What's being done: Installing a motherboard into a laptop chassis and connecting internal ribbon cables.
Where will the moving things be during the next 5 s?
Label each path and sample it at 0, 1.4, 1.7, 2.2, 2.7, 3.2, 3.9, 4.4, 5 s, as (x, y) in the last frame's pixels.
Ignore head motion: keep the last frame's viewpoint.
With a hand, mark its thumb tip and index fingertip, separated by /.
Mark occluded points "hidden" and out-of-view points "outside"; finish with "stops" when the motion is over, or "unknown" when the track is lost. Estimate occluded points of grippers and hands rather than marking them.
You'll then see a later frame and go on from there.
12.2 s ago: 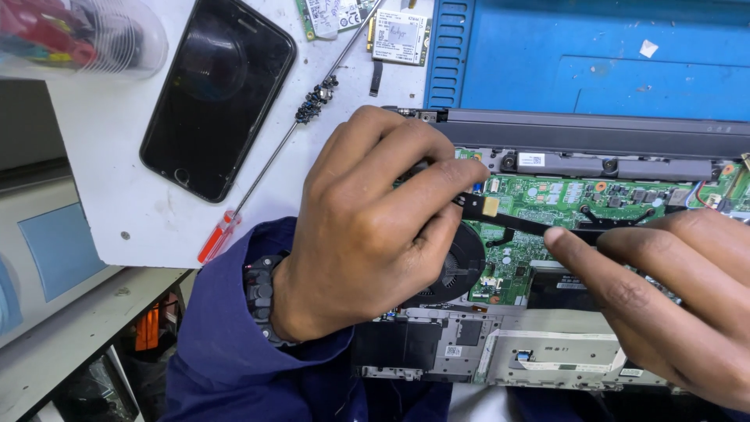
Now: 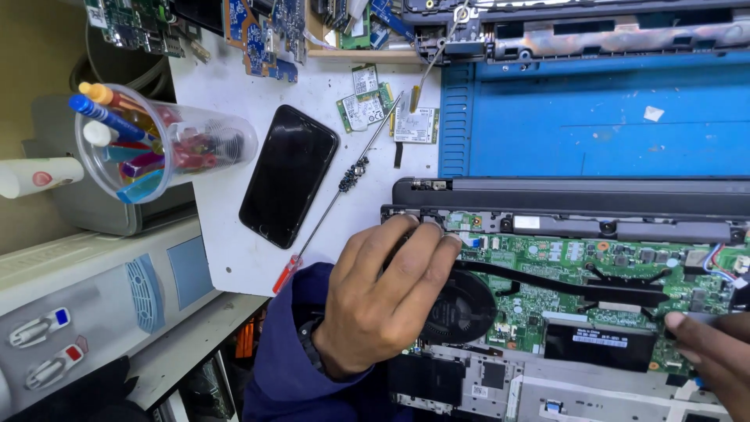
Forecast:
short black ribbon cable with gold tab: hidden (465, 272) (460, 276) (463, 273) (464, 272) (463, 269) (476, 266) (485, 263) (493, 264)
left hand: (456, 240)/(455, 241) (436, 275)/(446, 273) (424, 286)/(441, 273) (429, 279)/(441, 272) (435, 273)/(442, 274) (438, 269)/(448, 270) (486, 266)/(492, 266) (484, 263)/(479, 259) (488, 262)/(484, 261)
right hand: (687, 352)/(671, 307) (690, 346)/(663, 295) (693, 334)/(667, 288) (700, 325)/(675, 279) (698, 323)/(675, 281) (696, 332)/(668, 285) (698, 354)/(666, 304) (695, 341)/(668, 290) (698, 349)/(667, 301)

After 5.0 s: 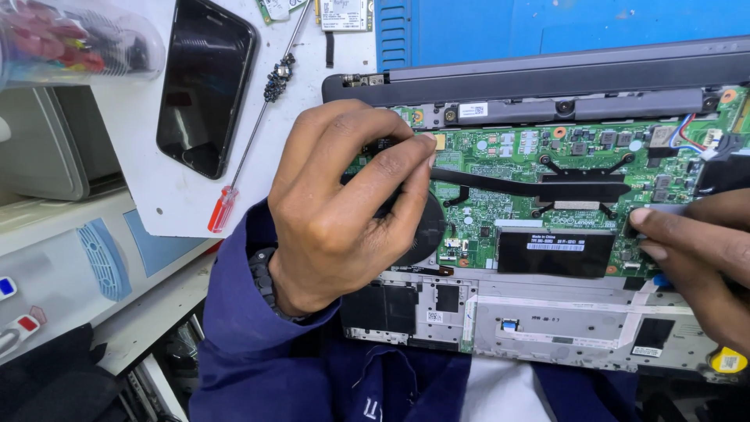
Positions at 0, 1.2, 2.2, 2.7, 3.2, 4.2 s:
short black ribbon cable with gold tab: (431, 141) (408, 153) (422, 152) (435, 165) hidden hidden
left hand: (430, 146)/(425, 145) (436, 173)/(426, 158) (371, 213)/(401, 149) (410, 262)/(442, 214) (722, 136)/outside (711, 143)/(741, 120)
right hand: (664, 252)/(635, 205) (649, 243)/(631, 204) (664, 239)/(656, 212) outside outside outside

